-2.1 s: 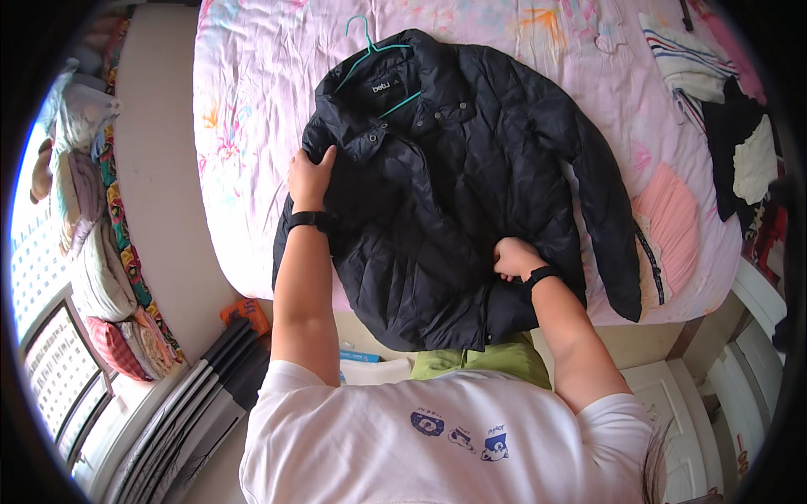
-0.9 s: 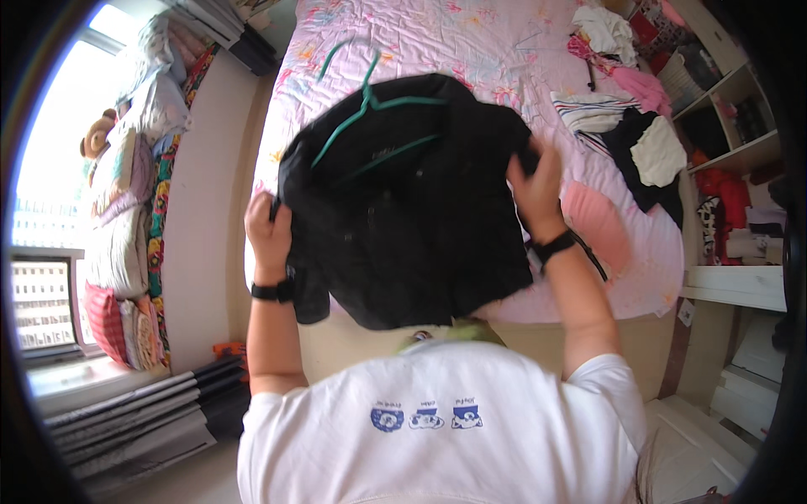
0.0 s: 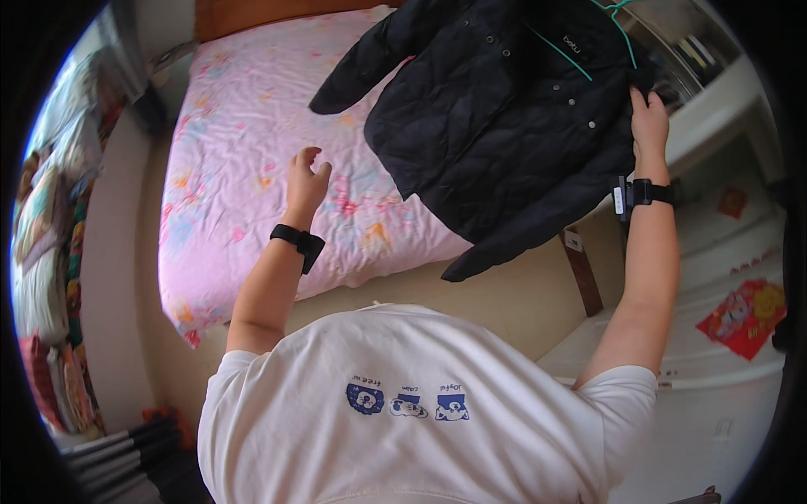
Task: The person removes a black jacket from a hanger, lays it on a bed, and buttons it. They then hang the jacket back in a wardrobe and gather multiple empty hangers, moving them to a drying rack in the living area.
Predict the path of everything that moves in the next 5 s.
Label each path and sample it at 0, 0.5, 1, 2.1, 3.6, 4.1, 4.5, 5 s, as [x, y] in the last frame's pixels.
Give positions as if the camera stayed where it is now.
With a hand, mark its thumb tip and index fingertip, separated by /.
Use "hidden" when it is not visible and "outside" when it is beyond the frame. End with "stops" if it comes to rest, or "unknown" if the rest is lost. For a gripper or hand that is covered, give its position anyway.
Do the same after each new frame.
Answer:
black jacket on teal hanger: [504, 126] [580, 241] [600, 277] [606, 195] [611, 127] [622, 122] [635, 113] [636, 96]
left hand: [325, 164]/[318, 150] [516, 221]/[518, 214] [566, 259]/[571, 250] [611, 173]/[606, 158] [635, 85]/[639, 85] [620, 99]/[620, 98] [624, 102]/[626, 105] [608, 94]/[609, 96]
right hand: [631, 83]/[631, 87] [654, 239]/[652, 235] [657, 297]/[657, 293] [649, 191]/[648, 187] [633, 122]/[635, 118] [643, 98]/[644, 97] [660, 83]/[660, 83] [667, 80]/[667, 82]

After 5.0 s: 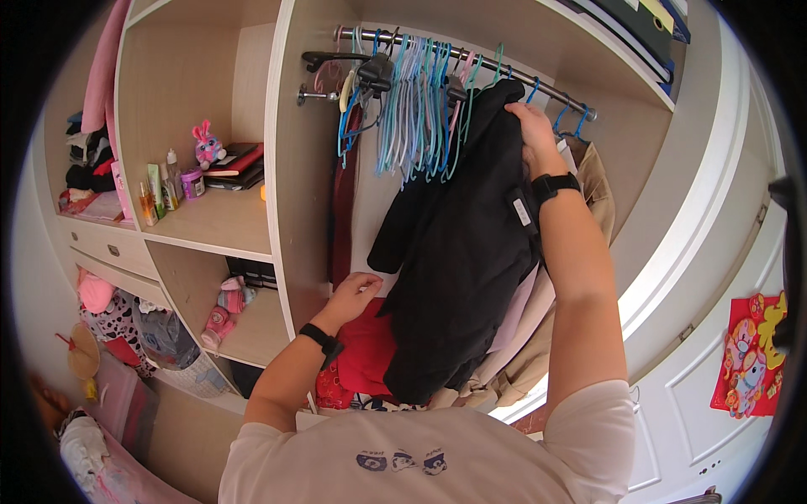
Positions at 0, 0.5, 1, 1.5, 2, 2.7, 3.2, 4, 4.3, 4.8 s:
black jacket on teal hanger: [464, 246] [443, 254] stops
bunch of blue hangers with dark trouser hanger: [445, 113] [445, 113] [445, 113] [451, 124] [442, 122] [457, 122] [463, 119] [468, 137] [456, 172] [439, 250]
left hand: [377, 284]/[378, 280] [345, 222]/[346, 211] [358, 194]/[359, 179] [335, 176]/[336, 171] [326, 185]/[327, 179] [330, 193]/[330, 186] [332, 193]/[332, 187] [332, 194]/[333, 190] [333, 193]/[332, 189] [351, 247]/[354, 242]
right hand: [507, 104]/[506, 107] [497, 90]/[512, 89] [477, 66]/[492, 77] [462, 51]/[472, 66] [439, 54]/[477, 46] [455, 45]/[487, 36] [462, 46]/[492, 39] [479, 52]/[494, 56] [478, 82]/[493, 82] [485, 194]/[503, 183]

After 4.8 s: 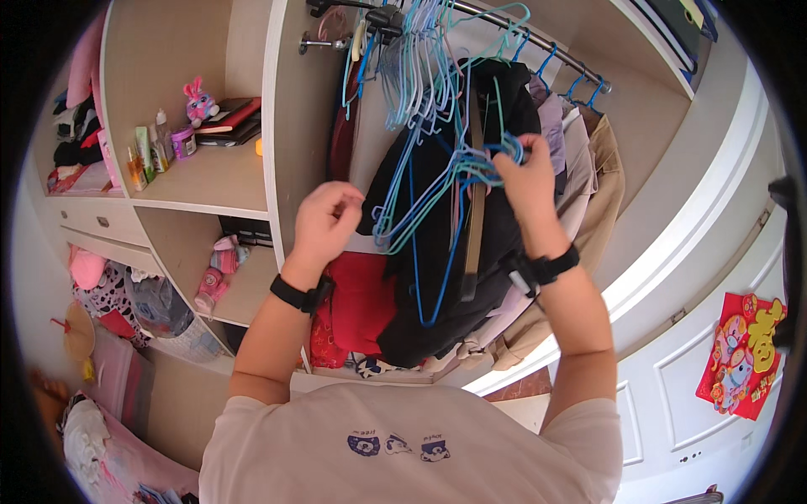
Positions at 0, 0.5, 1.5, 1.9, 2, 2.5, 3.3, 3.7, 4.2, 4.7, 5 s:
bunch of blue hangers with dark trouser hanger: [448, 208] [409, 349] [363, 406] [298, 357] [279, 345] [278, 334] [286, 332] [286, 330] [284, 340] [289, 342] [302, 363]
bunch of pale blue and lilac hangers: [419, 69] [419, 69] [419, 69] [419, 69] [419, 69] [442, 79] [442, 88] [468, 78] [473, 76] [470, 161] [464, 226]
left hand: [353, 202]/[356, 197] [395, 300]/[396, 287] [354, 390]/[357, 350] [291, 346]/[297, 326] [276, 334]/[285, 316] [261, 318]/[268, 301] [274, 318]/[279, 300] [272, 318]/[278, 300] [271, 324]/[278, 308] [276, 328]/[286, 312] [296, 346]/[307, 333]
right hand: [497, 153]/[515, 144] [415, 328]/[424, 301] [367, 394]/[358, 371] [394, 80]/[418, 73] [420, 24]/[455, 17] [426, 3]/outside outside outside outside [495, 59]/[512, 52] [526, 128]/[541, 113]

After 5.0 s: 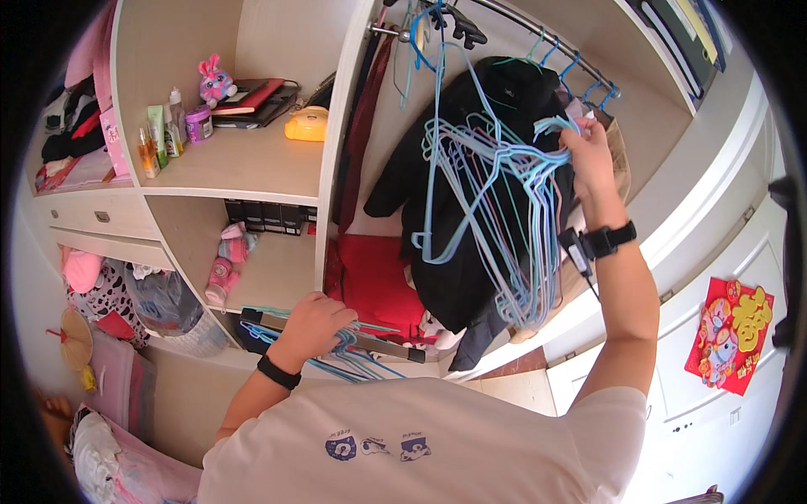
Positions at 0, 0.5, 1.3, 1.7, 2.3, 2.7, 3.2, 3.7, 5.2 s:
bunch of blue hangers with dark trouser hanger: [334, 349] [400, 383] [515, 425] [558, 419] [606, 403] [612, 360] [609, 314] [580, 255] [616, 221]
bunch of pale blue and lilac hangers: [504, 214] [534, 327] [581, 410] [592, 405] [599, 393] [598, 346] [601, 305] [569, 252] [618, 234]
left hand: [338, 333]/[352, 318] [400, 363]/[414, 353] [514, 408]/[526, 403] [567, 415]/[575, 412] [610, 387]/[621, 384] [615, 352]/[621, 349] [609, 303]/[616, 299] [581, 252]/[586, 248] [619, 222]/[622, 222]
right hand: [560, 131]/[570, 119] [588, 294]/[595, 272] [621, 399]/[626, 387] [628, 401]/[635, 393] [613, 386]/[618, 381] [612, 354]/[618, 350] [611, 305]/[611, 301] [582, 254]/[581, 250] [623, 228]/[625, 228]

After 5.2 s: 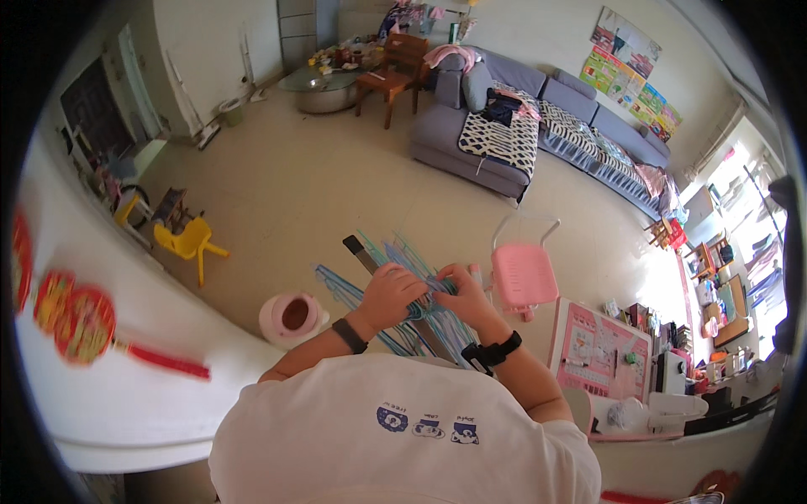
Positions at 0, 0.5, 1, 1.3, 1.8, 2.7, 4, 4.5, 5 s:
bunch of blue hangers with dark trouser hanger: [397, 318] [405, 202] [376, 116] [371, 96] [364, 74] [371, 53] [380, 40] [384, 37] [394, 41]
bunch of pale blue and lilac hangers: [429, 290] [421, 184] [391, 112] [388, 96] [375, 72] [384, 52] [391, 35] [389, 35] [396, 38]
left hand: [409, 296]/[421, 293] [397, 188]/[403, 181] [375, 110]/[380, 106] [378, 95]/[383, 91] [371, 72]/[374, 68] [378, 54]/[385, 48] [387, 39]/[390, 36] [379, 33]/[380, 31] [382, 34]/[381, 30]
right hand: [434, 295]/[438, 278] [424, 184]/[424, 176] [400, 115]/[402, 110] [392, 97]/[394, 93] [376, 73]/[376, 71] [385, 54]/[386, 51] [389, 37]/[386, 31] [412, 38]/[416, 36] [426, 53]/[427, 51]

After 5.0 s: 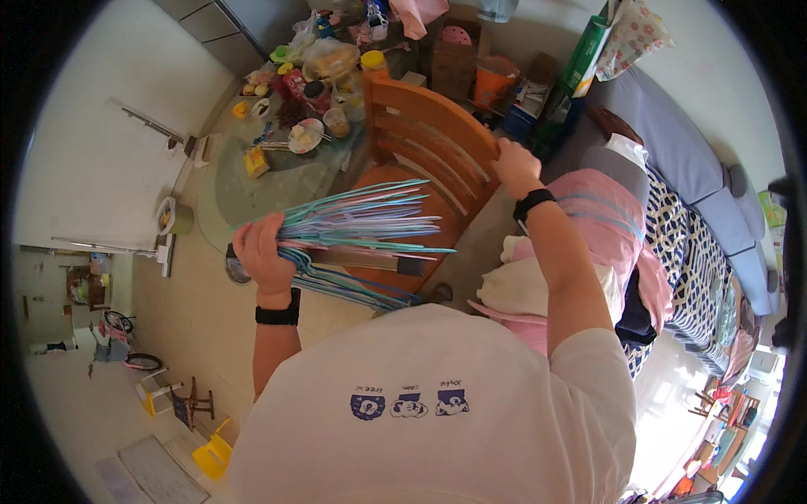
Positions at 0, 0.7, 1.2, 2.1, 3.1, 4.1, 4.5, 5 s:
bunch of blue hangers with dark trouser hanger: [347, 277] [275, 269] [209, 257] [217, 227] [302, 93] [329, 75] stops
bunch of pale blue and lilac hangers: [359, 218] [287, 218] [217, 212] [227, 187] [333, 63] [374, 51] [363, 53] [364, 55]
wooden chair: [416, 176] [457, 188] [458, 196] [496, 195] [488, 223] [470, 198] [468, 198] [473, 171]
left hand: [289, 229]/[278, 216] [229, 228]/[223, 216] [180, 220]/[175, 213] [198, 192]/[190, 182] [287, 48]/[282, 37] [329, 8]/outside [318, 13]/outside [320, 15]/[322, 1]
right hand: [495, 163]/[502, 144] [510, 140]/[514, 120] [383, 146]/[387, 122] [379, 123]/[387, 107] [511, 129]/[519, 113] [534, 91]/[541, 94] [541, 91]/[547, 92] [552, 99]/[558, 100]

